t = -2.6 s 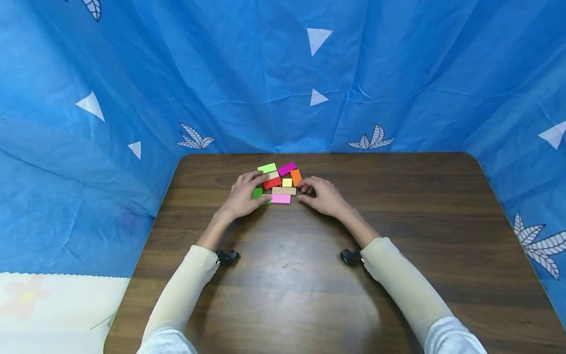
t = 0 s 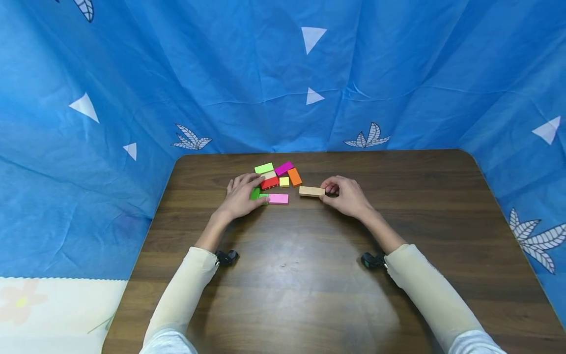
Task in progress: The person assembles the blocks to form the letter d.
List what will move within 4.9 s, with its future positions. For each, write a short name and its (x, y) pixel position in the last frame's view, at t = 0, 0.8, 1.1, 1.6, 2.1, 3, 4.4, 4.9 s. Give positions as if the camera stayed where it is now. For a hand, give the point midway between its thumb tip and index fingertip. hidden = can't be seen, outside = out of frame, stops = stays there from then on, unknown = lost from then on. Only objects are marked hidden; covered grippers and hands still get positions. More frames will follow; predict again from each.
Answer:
long plain wooden block: (312, 192) (329, 202) (331, 209) (329, 209) (331, 208) (332, 211) (331, 226) (330, 225)
right hand: (321, 194) (339, 200) (339, 204) (338, 200) (331, 210) (331, 213) (331, 228) (329, 227)

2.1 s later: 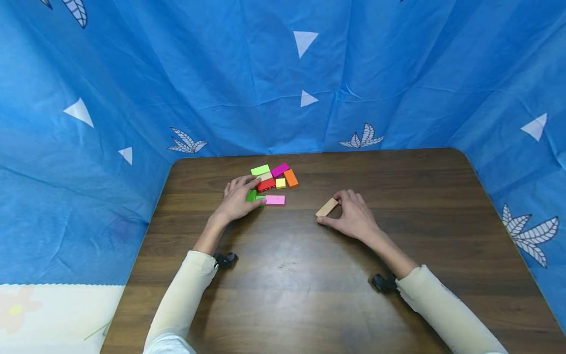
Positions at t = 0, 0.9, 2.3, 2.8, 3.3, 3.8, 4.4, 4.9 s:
long plain wooden block: (327, 208) (328, 211) (327, 226) (326, 225) (328, 231) stops
right hand: (327, 210) (327, 213) (327, 228) (326, 226) (328, 233) (328, 234) (334, 242) (330, 233)

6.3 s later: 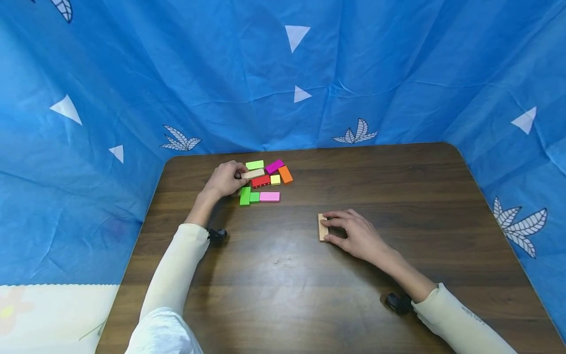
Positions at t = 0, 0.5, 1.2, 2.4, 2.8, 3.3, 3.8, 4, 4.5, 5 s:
long pale wooden block: (253, 174) (254, 171) (269, 172) (303, 189) (308, 193) (311, 193) (312, 193) (314, 192) (319, 193) (322, 196)
left hand: (244, 177) (247, 173) (263, 172) (298, 185) (304, 188) (308, 183) (310, 188) (313, 186) (319, 187) (322, 191)

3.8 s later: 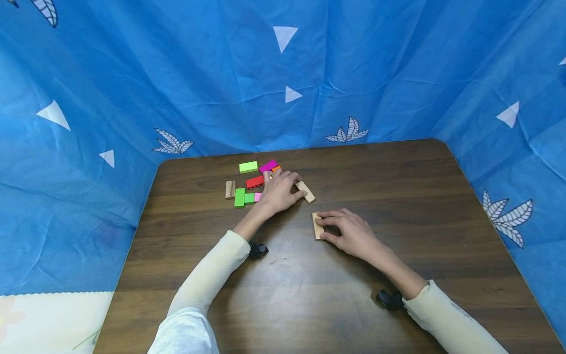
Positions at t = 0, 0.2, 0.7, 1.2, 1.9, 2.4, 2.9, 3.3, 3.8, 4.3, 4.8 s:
long pale wooden block: (305, 192) (308, 191) (312, 192) (315, 195) stops
left hand: (303, 187) (306, 185) (312, 187) (315, 190) (315, 196) (315, 195) (315, 195) (315, 196) (315, 195) (309, 192) (279, 183)
right hand: (318, 230) (318, 230) (318, 230) (318, 230) (318, 229) (317, 230) (316, 228) (316, 219) stops

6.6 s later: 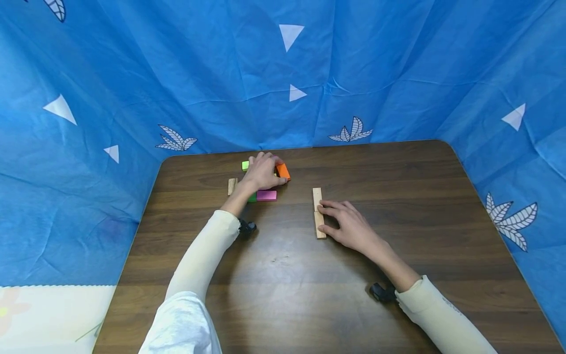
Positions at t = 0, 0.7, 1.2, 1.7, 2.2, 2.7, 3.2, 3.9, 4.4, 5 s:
orange block: (283, 171) (294, 170) (301, 168) (312, 168) (314, 170) (314, 171) (315, 172) (315, 177) stops
left hand: (284, 172) (295, 170) (303, 168) (314, 168) (317, 170) (314, 166) (315, 168) (316, 172) stops

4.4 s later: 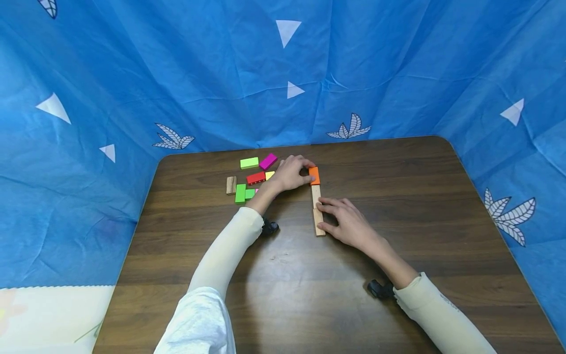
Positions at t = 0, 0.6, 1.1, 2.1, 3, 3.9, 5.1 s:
left hand: (315, 172) (314, 174) (315, 174) (315, 173) (315, 172) (279, 159) (271, 157)

